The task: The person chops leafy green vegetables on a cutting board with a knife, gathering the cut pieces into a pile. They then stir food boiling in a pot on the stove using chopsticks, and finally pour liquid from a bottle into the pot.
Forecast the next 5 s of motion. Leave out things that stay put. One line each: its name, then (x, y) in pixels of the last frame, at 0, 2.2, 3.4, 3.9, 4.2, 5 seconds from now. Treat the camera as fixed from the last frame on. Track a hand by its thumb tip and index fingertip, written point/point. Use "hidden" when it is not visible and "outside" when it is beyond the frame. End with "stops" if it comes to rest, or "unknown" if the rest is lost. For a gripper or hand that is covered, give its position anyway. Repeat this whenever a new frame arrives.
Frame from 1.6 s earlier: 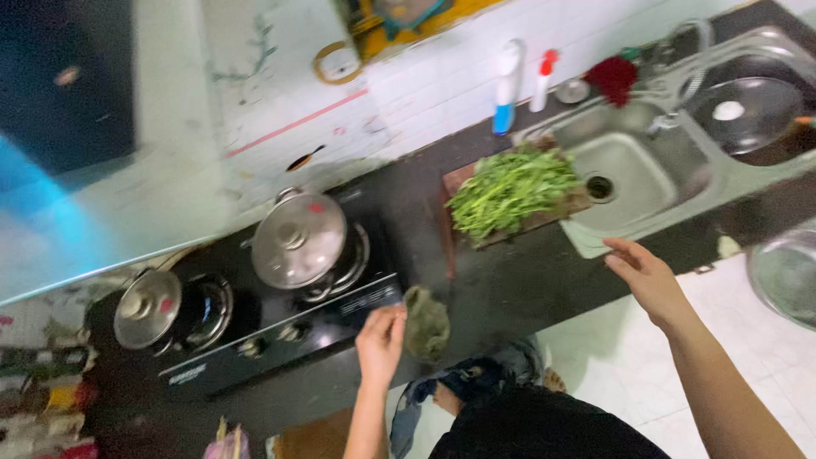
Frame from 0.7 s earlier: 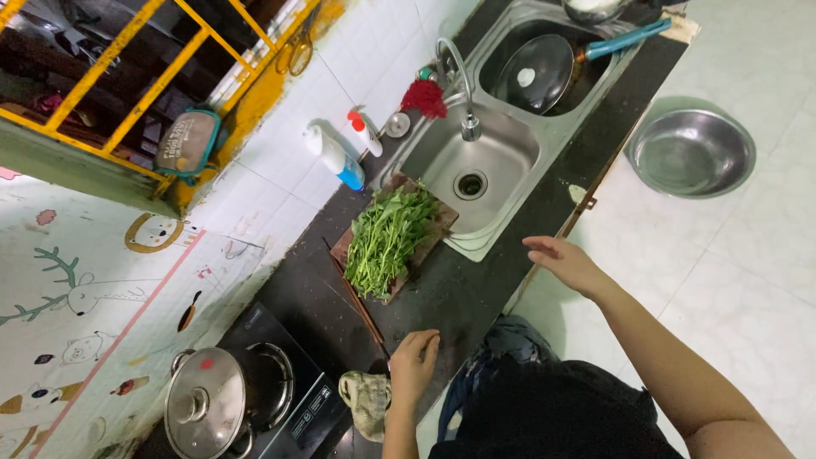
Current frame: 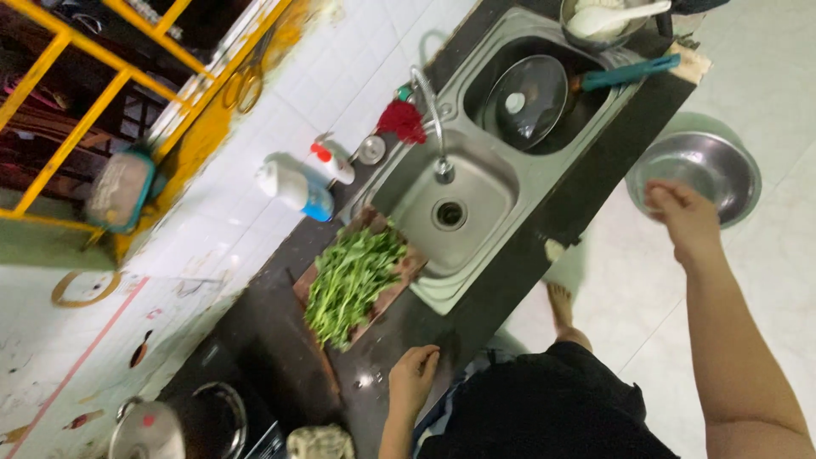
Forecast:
kitchen knife with dark blade: hidden hidden (346, 423) (359, 434) (366, 431) (363, 415)
bunch of leafy green vegetables: (353, 280) (353, 280) (353, 280) (353, 272) (352, 268) (374, 246)
left hand: (436, 356)/(435, 350) (506, 263)/(502, 259) (382, 433)/(373, 421) (401, 450)/(394, 438) (407, 451)/(399, 439) (397, 439)/(393, 428)

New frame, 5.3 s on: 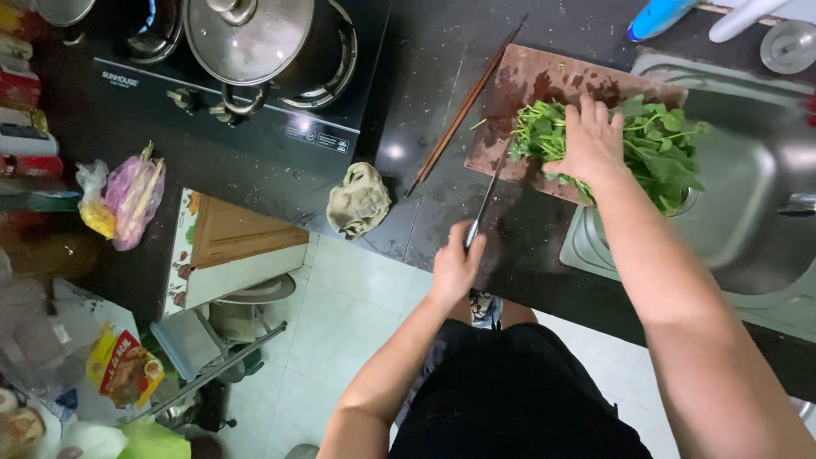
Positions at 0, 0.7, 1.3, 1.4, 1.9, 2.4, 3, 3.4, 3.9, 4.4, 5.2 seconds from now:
kitchen knife with dark blade: (485, 204) (531, 146) (530, 149) (530, 152) (549, 147) (552, 139) (555, 119) (539, 141) (434, 208) (401, 242) (385, 250)
bunch of leafy green vegetables: (618, 149) (628, 158) (627, 164) (626, 164) (636, 169) (639, 168) (640, 161) (634, 163) (603, 173) stops
handful of trimmed stem ends: hidden hidden (540, 124) (540, 124) (540, 124) (540, 124) (540, 124) (529, 126) (510, 135) (506, 145) (465, 138)
left hand: (480, 240)/(465, 225) (519, 186)/(502, 187) (521, 182)/(508, 181) (522, 186)/(512, 181) (521, 192)/(519, 186) (531, 169)/(528, 163) (535, 160)/(533, 156) (516, 180)/(511, 174) (432, 232)/(422, 235) (396, 267)/(388, 271) (380, 275)/(373, 278)
right hand: (548, 171)/(574, 101) (567, 146)/(576, 120) (572, 140)/(575, 123) (571, 142)/(574, 123) (569, 142)/(577, 124) (570, 147)/(576, 127) (567, 140)/(571, 124) (558, 146)/(589, 113) (499, 165)/(512, 85) (494, 143)/(496, 124) (467, 144)/(460, 128)

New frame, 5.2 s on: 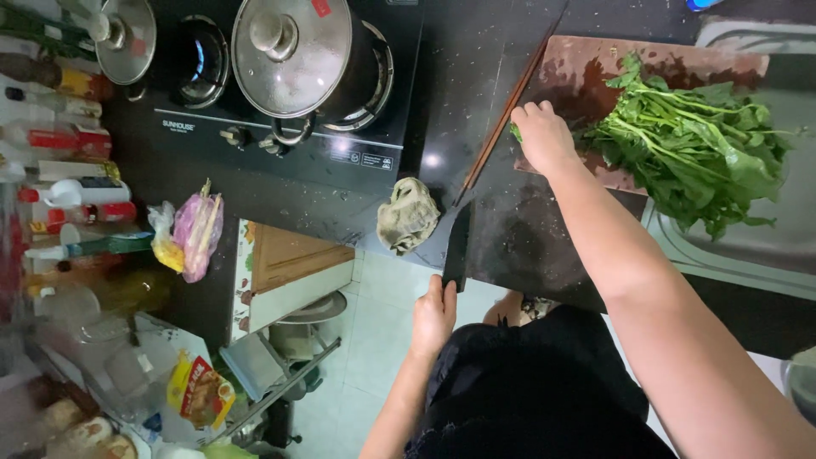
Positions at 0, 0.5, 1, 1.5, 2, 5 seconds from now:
kitchen knife with dark blade: (455, 258) (460, 258) (456, 264) (456, 264) (495, 267) outside
handful of trimmed stem ends: (527, 130) (569, 122) (555, 138) (534, 156) (636, 230) hidden
left hand: (452, 284)/(445, 288) (455, 285)/(447, 288) (452, 291)/(443, 297) (453, 291)/(444, 297) (487, 293)/(478, 299) outside
right hand: (528, 136)/(519, 119) (556, 132)/(566, 113) (549, 149)/(557, 131) (529, 167)/(537, 148) (629, 212)/(623, 203) unknown

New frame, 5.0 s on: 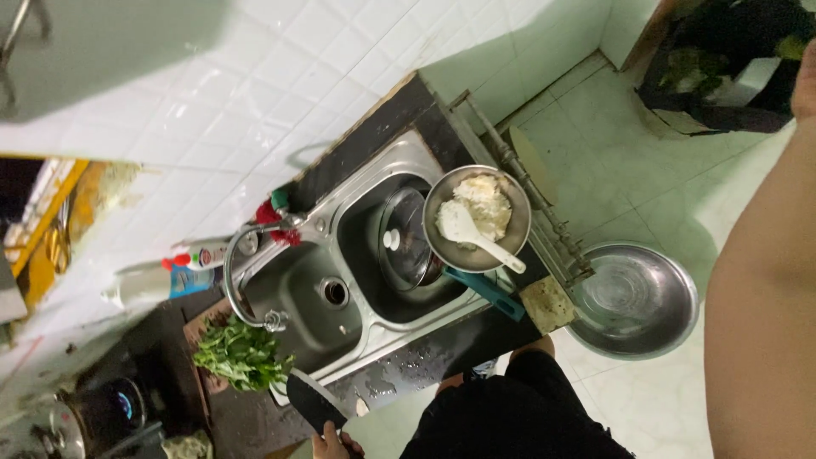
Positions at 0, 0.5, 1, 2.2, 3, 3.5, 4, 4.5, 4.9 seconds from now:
kitchen knife with dark blade: (321, 409) outside outside outside (170, 448) (178, 427) (186, 414) (160, 436) (173, 436)
bunch of leafy green vegetables: (240, 353) (240, 353) (240, 353) (278, 342) (306, 340) (303, 344) (302, 341) (298, 346) (307, 344)
pile of chopped greens: hidden hidden hidden hidden (167, 423) (167, 423) (167, 423) (165, 422) (184, 410)
left hand: (328, 424)/(332, 430) outside outside outside outside (186, 451)/(184, 449) (194, 437)/(193, 434) (169, 457)/(168, 454) outside

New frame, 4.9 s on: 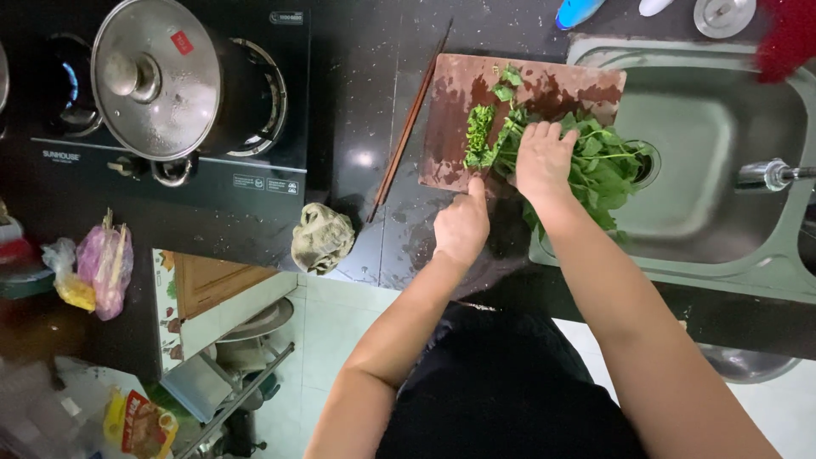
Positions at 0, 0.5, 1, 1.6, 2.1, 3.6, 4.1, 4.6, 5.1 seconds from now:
kitchen knife with dark blade: (492, 158) (500, 130) (486, 147) (498, 154) (501, 146) (486, 154) (494, 140) (496, 130) (480, 138)
bunch of leafy green vegetables: (575, 168) (575, 170) (577, 171) (579, 171) (576, 167) (569, 160) (573, 161) (571, 158) (558, 159)
left hand: (474, 203)/(472, 194) (492, 166)/(489, 162) (474, 179)/(464, 179) (482, 196)/(476, 188) (481, 187)/(479, 173) (470, 196)/(462, 190) (476, 180)/(474, 170) (479, 169)/(473, 159) (470, 176)/(460, 173)
right hand: (532, 161)/(539, 132) (528, 153)/(534, 132) (515, 173)/(537, 132) (529, 154)/(536, 132) (519, 165)/(532, 134) (521, 148)/(530, 118) (521, 151)/(530, 124) (515, 156)/(527, 124) (509, 180)/(536, 106)

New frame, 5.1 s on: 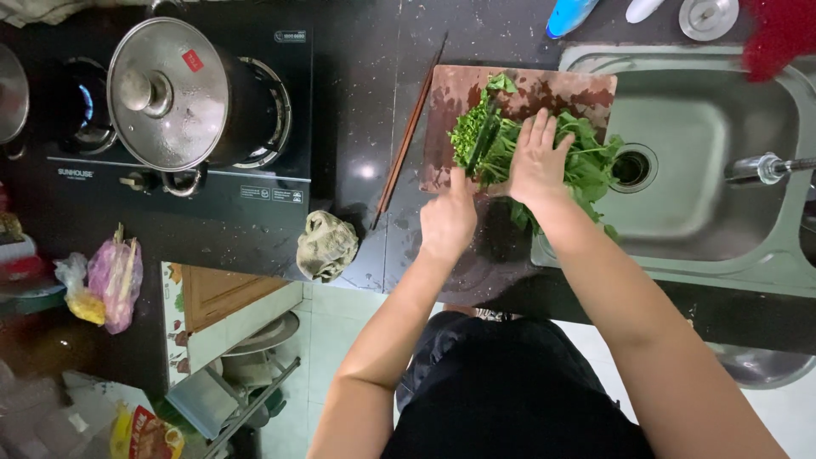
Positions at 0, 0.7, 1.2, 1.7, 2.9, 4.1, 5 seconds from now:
kitchen knife with dark blade: (478, 148) (499, 145) (498, 140) (483, 157) (505, 142) (506, 154) (504, 150)
left hand: (469, 185)/(459, 182) (481, 186)/(479, 176) (487, 170)/(475, 163) (475, 192)/(462, 194) (493, 169)/(480, 164) (501, 186)/(488, 187) (492, 185)/(478, 184)
right hand: (509, 187)/(535, 116) (525, 154)/(532, 133) (508, 173)/(530, 133) (496, 203)/(541, 117) (513, 183)/(536, 137) (528, 172)/(543, 140) (517, 193)/(547, 136)

